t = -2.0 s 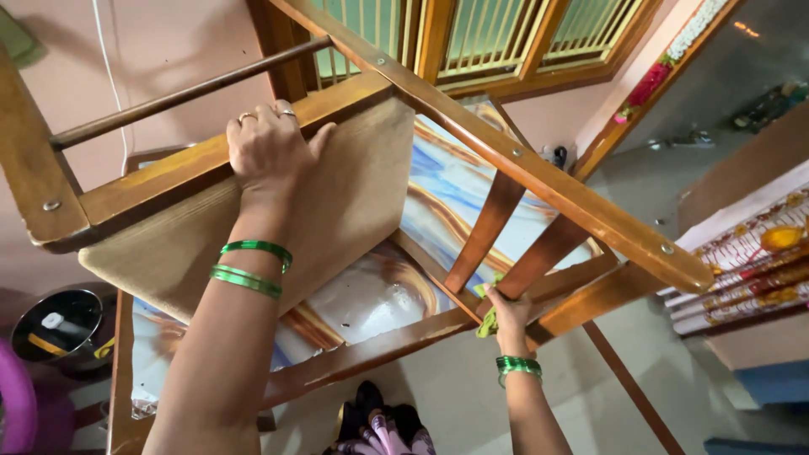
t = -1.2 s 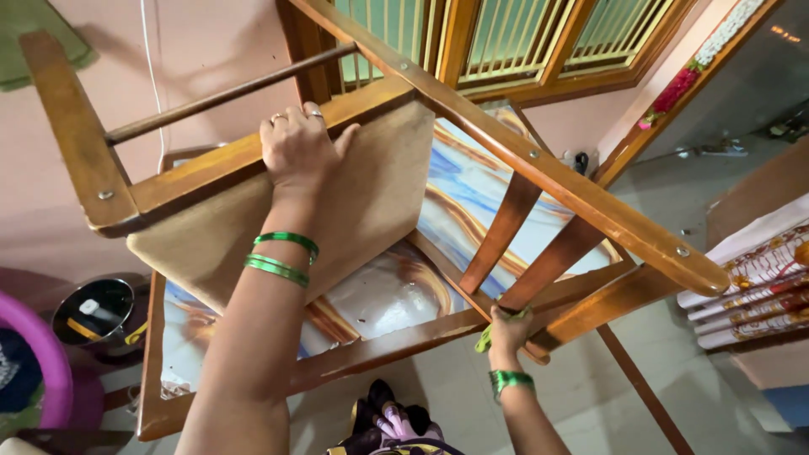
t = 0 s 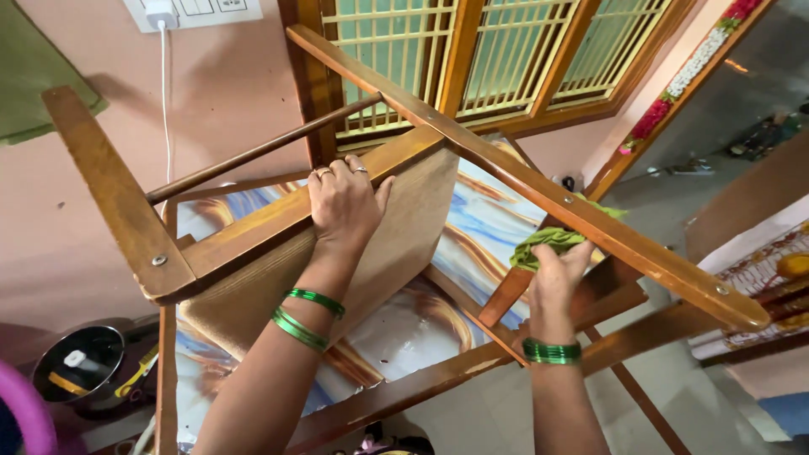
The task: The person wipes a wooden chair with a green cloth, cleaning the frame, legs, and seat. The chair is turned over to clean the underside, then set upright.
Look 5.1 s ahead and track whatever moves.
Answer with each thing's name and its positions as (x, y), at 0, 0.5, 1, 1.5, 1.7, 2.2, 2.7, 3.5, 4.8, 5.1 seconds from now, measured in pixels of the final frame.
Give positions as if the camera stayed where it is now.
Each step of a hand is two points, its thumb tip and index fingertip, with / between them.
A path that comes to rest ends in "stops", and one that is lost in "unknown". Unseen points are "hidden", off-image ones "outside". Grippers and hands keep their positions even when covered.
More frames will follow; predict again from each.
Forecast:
wooden chair with beige seat: (379, 240) (375, 242) (375, 236) (369, 240) (369, 237) (343, 249) (346, 238) (349, 256) (377, 229) (353, 243)
green cleaning cloth: (550, 243) (542, 232) (486, 312) (545, 228) (502, 281) (469, 295) (261, 269) (288, 217) (331, 244) (381, 204)
left hand: (390, 180)/(346, 162) (388, 181)/(345, 159) (386, 174)/(342, 154) (383, 175)/(338, 155) (383, 179)/(338, 154) (301, 235)/(255, 221) (231, 190)/(225, 206) (263, 224)/(216, 178) (266, 225)/(228, 224) (271, 223)/(229, 231)
right hand: (533, 253)/(578, 226) (533, 226)/(563, 213) (481, 300)/(492, 292) (532, 222)/(565, 207) (497, 274)/(523, 260) (476, 287)/(487, 270) (253, 299)/(229, 262) (279, 253)/(273, 225) (327, 281)/(323, 245) (366, 232)/(374, 201)

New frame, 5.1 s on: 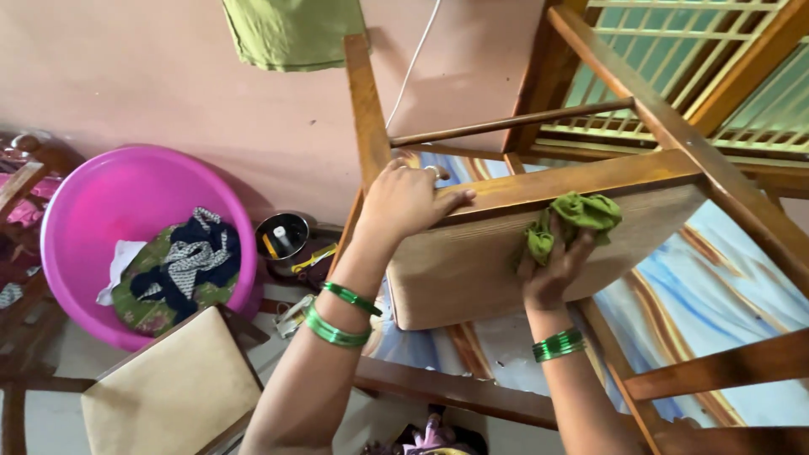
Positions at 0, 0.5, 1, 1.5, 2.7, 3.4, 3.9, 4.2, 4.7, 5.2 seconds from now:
wooden chair with beige seat: (531, 246) (526, 242) (509, 243) (510, 239) (516, 247) (512, 244) (522, 239) (524, 232) (528, 238) (511, 242)
green cleaning cloth: (571, 221) (417, 290) (517, 315) (487, 281) (614, 284) (683, 248) (586, 305) (554, 307) (403, 344) (415, 300)
left hand: (471, 196)/(431, 187) (472, 192)/(436, 198) (468, 195)/(440, 192) (461, 192)/(434, 182) (461, 196)/(436, 182) (455, 195)/(434, 182) (462, 194)/(435, 183) (469, 193)/(438, 189) (483, 189)/(451, 186) (411, 336)/(395, 282)
right hand: (544, 241)/(564, 214) (398, 305)/(391, 288) (519, 313)/(519, 298) (452, 293)/(470, 264) (622, 289)/(633, 274) (663, 265)/(693, 254) (577, 281)/(594, 284) (545, 292)/(557, 290) (409, 340)/(410, 324) (427, 315)/(427, 281)

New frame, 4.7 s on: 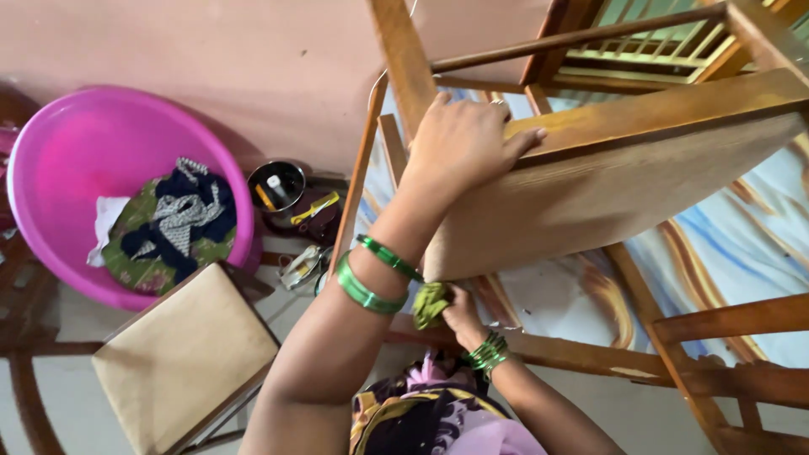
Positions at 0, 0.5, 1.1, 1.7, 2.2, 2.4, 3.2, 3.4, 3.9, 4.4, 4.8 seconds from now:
wooden chair with beige seat: (594, 190) (587, 197) (585, 203) (576, 209) (584, 215) (586, 224) (594, 177) (577, 184) (562, 208) (567, 212) (581, 204)
green cleaning cloth: (431, 303) (465, 266) (467, 156) (419, 124) (407, 40) (428, 99) (392, 18) outside outside (412, 42) (459, 229)
left hand: (541, 135)/(496, 134) (466, 307)/(448, 250) (508, 236)/(533, 209) (442, 132)/(431, 106) (423, 32)/(422, 24) (446, 116)/(444, 86) (414, 16)/outside outside outside (416, 49)/(422, 28) (440, 218)/(443, 195)
right hand: (436, 299)/(436, 283) (475, 280)/(473, 244) (567, 108)/(577, 108) (577, 115)/(590, 120) (584, 124)/(597, 128) (585, 128)/(597, 129) (571, 121)/(569, 122) (577, 128)/(581, 128) (601, 143)/(607, 137) (601, 128)/(611, 122) (611, 116)/(608, 118)

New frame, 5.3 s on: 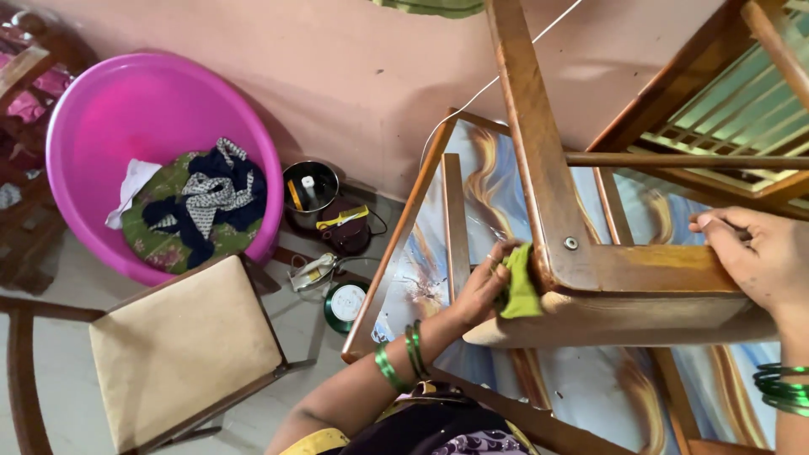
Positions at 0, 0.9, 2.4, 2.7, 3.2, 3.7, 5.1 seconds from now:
wooden chair with beige seat: (645, 291) (645, 290) (632, 334) (646, 348) (646, 322) (636, 310) (669, 317)
green cleaning cloth: (520, 284) (495, 271) (459, 155) (455, 155) (463, 268) (453, 264) (524, 171)
left hand: (501, 284)/(512, 262) (493, 275)/(497, 283) (461, 160)/(458, 156) (451, 168)/(453, 155) (465, 297)/(478, 287) (454, 291)/(464, 285) (550, 184)/(520, 146)
right hand: (707, 219)/(700, 226) (735, 217)/(726, 227) (751, 287)/(743, 287) (755, 293)/(747, 291) (740, 250)/(729, 246) (730, 223)/(726, 225) outside

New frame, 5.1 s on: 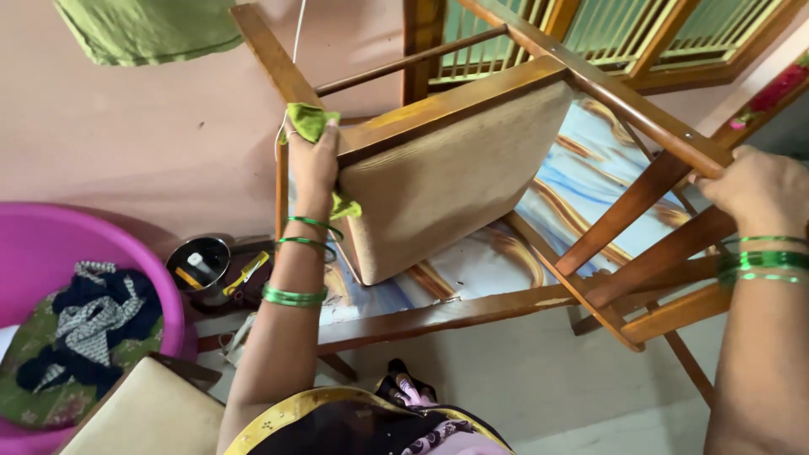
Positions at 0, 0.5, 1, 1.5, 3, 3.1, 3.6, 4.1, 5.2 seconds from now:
wooden chair with beige seat: (461, 177) (459, 189) (473, 193) (482, 217) (427, 269) (428, 258) (447, 253) (458, 253) (478, 240)
green cleaning cloth: (311, 124) (303, 128) (317, 121) (347, 120) (309, 184) (315, 193) (367, 312) (472, 393) (441, 322)
left hand: (331, 124)/(300, 109) (330, 140)/(322, 123) (332, 142)/(330, 120) (359, 139)/(354, 124) (351, 187)/(335, 158) (349, 196)/(338, 174) (366, 284)/(369, 292) (460, 380)/(461, 364) (422, 247)/(429, 230)
right hand: (695, 184)/(733, 177) (706, 270)/(754, 283) (648, 385)/(707, 405) (564, 428)/(616, 429) (448, 344)/(468, 344) (434, 325)/(451, 326) (389, 316)/(418, 301) (484, 403)/(487, 369) (444, 338)/(432, 322)

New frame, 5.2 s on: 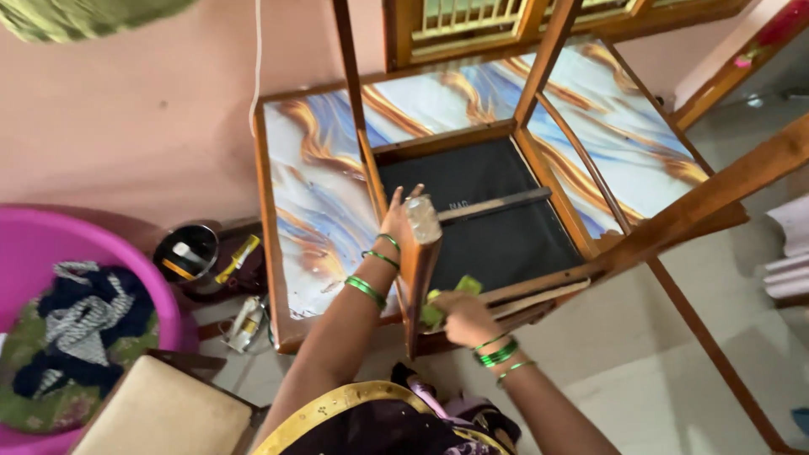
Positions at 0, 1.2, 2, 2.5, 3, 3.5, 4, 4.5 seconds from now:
green cleaning cloth: (449, 301) (520, 246) (451, 235) (525, 247) (432, 247) (512, 269) (522, 212) (457, 270)
left hand: (423, 225)/(428, 207) (413, 217)/(399, 195) (399, 211)/(396, 199) (399, 216)/(390, 200) (399, 220)/(386, 197) (401, 218)/(387, 199) stops
right hand: (454, 316)/(440, 301) (509, 262)/(507, 250) (453, 248)/(453, 249) (535, 257)/(531, 246) (449, 259)/(448, 260) (463, 266)/(466, 266) (526, 215)/(530, 209) (481, 245)/(484, 244)

